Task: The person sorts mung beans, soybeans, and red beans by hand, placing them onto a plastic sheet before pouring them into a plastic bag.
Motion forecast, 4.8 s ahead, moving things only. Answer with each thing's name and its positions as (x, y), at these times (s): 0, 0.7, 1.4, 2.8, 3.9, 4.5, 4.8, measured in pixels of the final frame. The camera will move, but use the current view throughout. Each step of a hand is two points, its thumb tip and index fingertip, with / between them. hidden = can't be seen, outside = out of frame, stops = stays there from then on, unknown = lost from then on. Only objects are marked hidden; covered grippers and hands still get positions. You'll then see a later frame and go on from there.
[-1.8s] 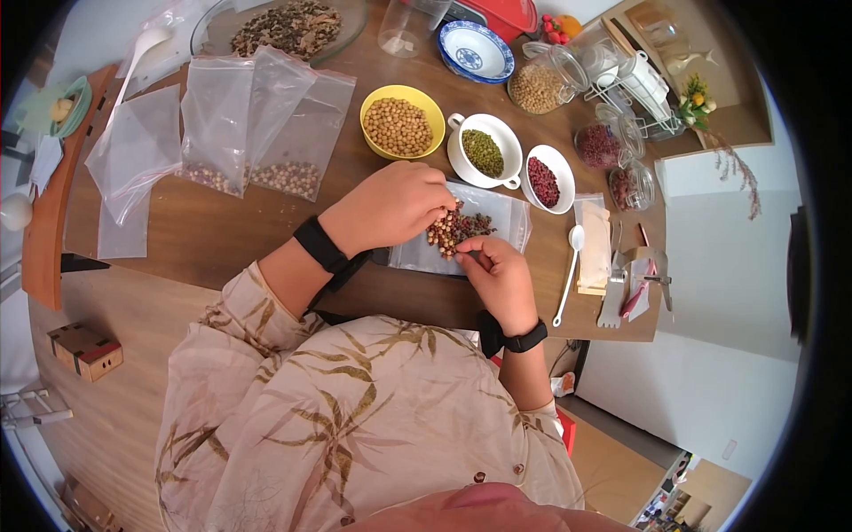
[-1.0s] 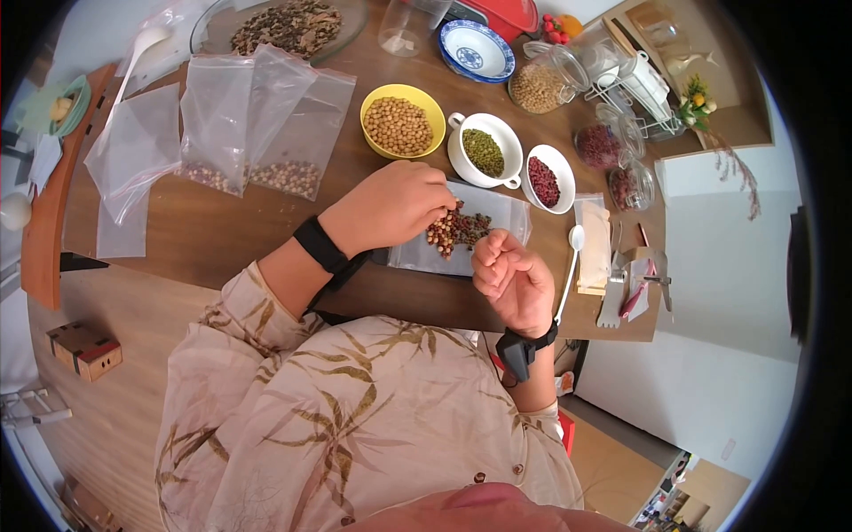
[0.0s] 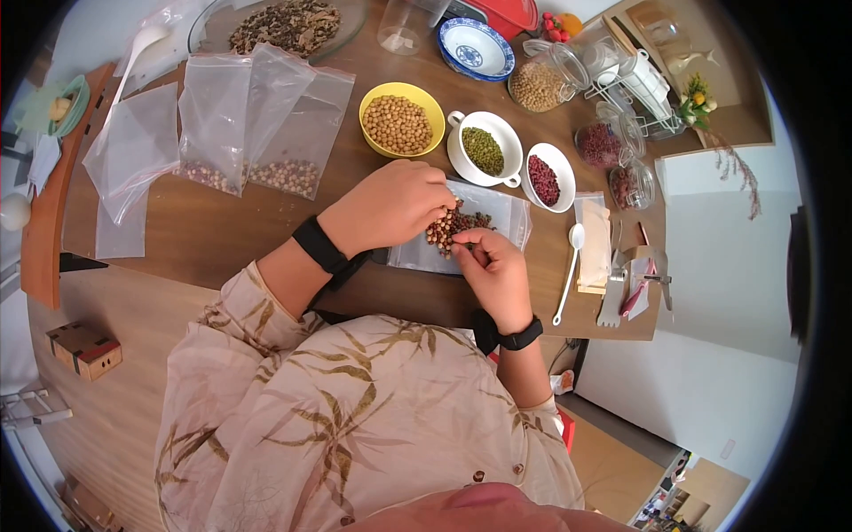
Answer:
right hand: (458, 250)/(458, 243) (457, 256)/(461, 247) (472, 244)/(469, 240) (460, 244)/(462, 239) (475, 199)/(469, 189) (448, 247)/(458, 243) (444, 245)/(453, 242)

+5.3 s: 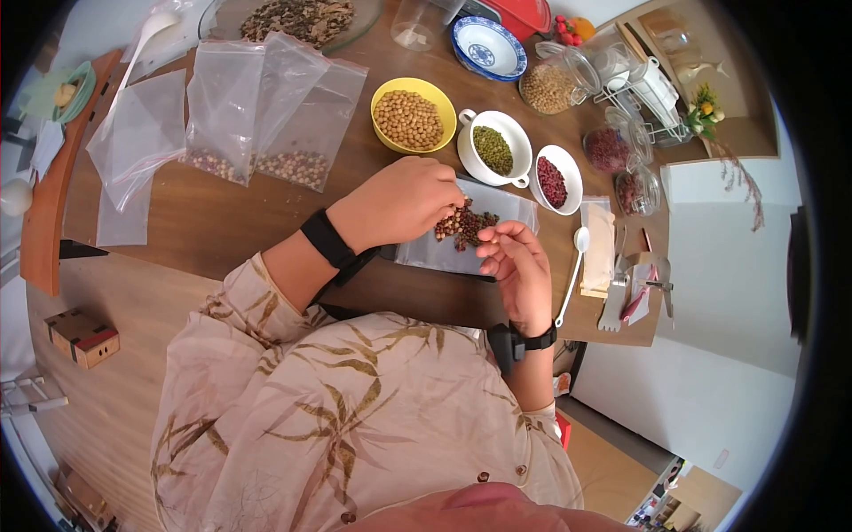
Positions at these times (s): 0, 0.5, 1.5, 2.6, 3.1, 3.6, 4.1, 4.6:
left hand: (451, 213)/(454, 208) (429, 187)/(463, 186) (439, 193)/(470, 194) (429, 193)/(460, 196) (437, 199)/(457, 200) (427, 195)/(458, 197) (469, 234)/(495, 236) (433, 192)/(441, 194)
right hand: (503, 233)/(496, 228) (448, 236)/(449, 221) (468, 243)/(471, 235) (458, 247)/(463, 239) (481, 245)/(477, 238) (447, 244)/(453, 236) (508, 217)/(471, 216) (515, 119)/(469, 108)

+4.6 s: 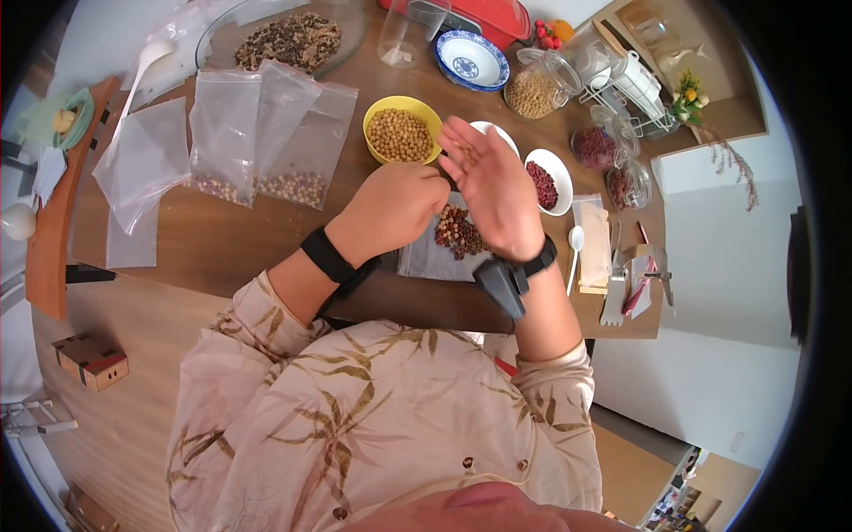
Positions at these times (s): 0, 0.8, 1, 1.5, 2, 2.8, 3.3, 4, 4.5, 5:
left hand: (426, 203)/(434, 205) (438, 217)/(444, 217) stops
right hand: (497, 128)/(455, 121) (465, 246)/(471, 243) (461, 244)/(468, 241) (494, 231)/(490, 220) (467, 238)/(468, 232) (459, 231)/(463, 221) (475, 225)/(471, 223) (459, 233)/(461, 230) (460, 240)/(459, 231) (457, 241)/(457, 237)

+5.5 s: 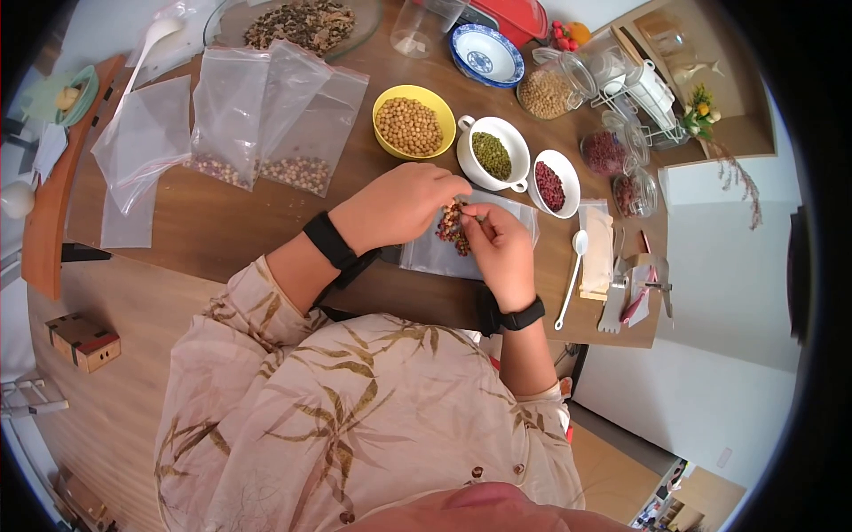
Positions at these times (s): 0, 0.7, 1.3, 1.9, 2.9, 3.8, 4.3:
right hand: (465, 223)/(467, 213) (465, 228)/(466, 226) (518, 131)/(470, 118) (485, 205)/(484, 197) (520, 207)/(512, 196) (476, 206)/(473, 197) (490, 200)/(486, 198)

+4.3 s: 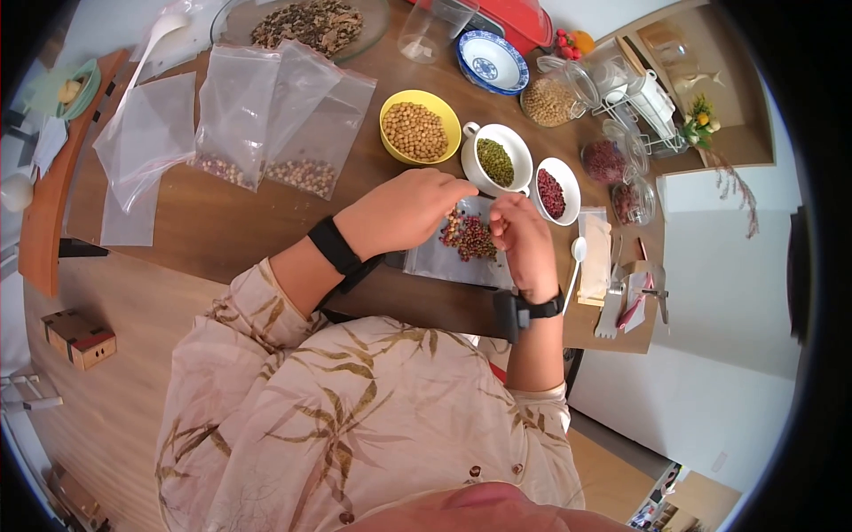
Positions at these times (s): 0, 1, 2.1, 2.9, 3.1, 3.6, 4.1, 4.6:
left hand: (444, 206)/(472, 192) (447, 215)/(469, 202) (442, 214)/(451, 212) (444, 212)/(450, 209) (447, 210)/(457, 206) (415, 129)/(434, 117) (416, 120)/(431, 106) (452, 215)/(459, 212)
right hand: (493, 207)/(489, 205) (522, 232)/(510, 223) (496, 221)/(490, 217) (461, 225)/(460, 215) (462, 221)/(462, 215) (519, 202)/(492, 198) (512, 122)/(472, 108) (473, 225)/(471, 218)

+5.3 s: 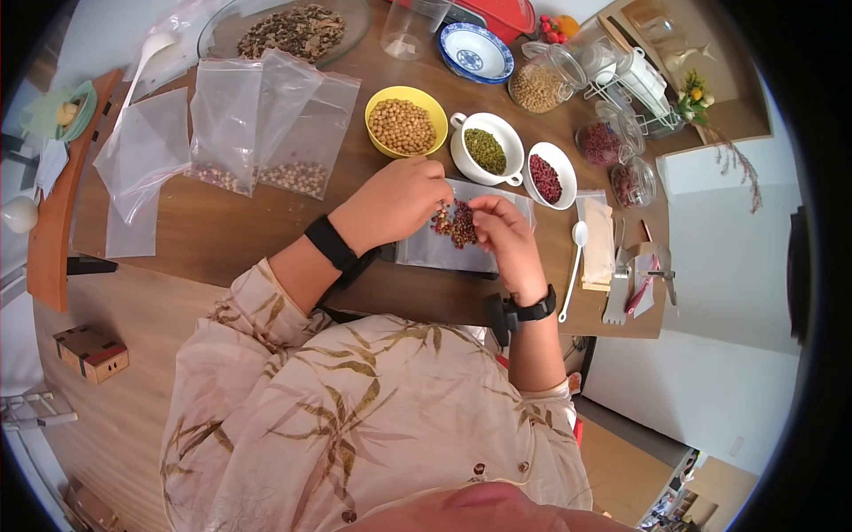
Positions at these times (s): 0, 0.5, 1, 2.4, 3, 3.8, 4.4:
left hand: (441, 209)/(440, 206) (442, 205)/(442, 201) (431, 163)/(440, 155) (435, 222)/(437, 215) (438, 222)/(444, 219) (446, 217)/(447, 213) (404, 133)/(413, 126)
right hand: (476, 215)/(468, 210) (451, 219)/(454, 211) (447, 220)/(451, 212) (466, 216)/(465, 212) (472, 222)/(465, 220) (454, 235)/(457, 227) (451, 232)/(454, 229)

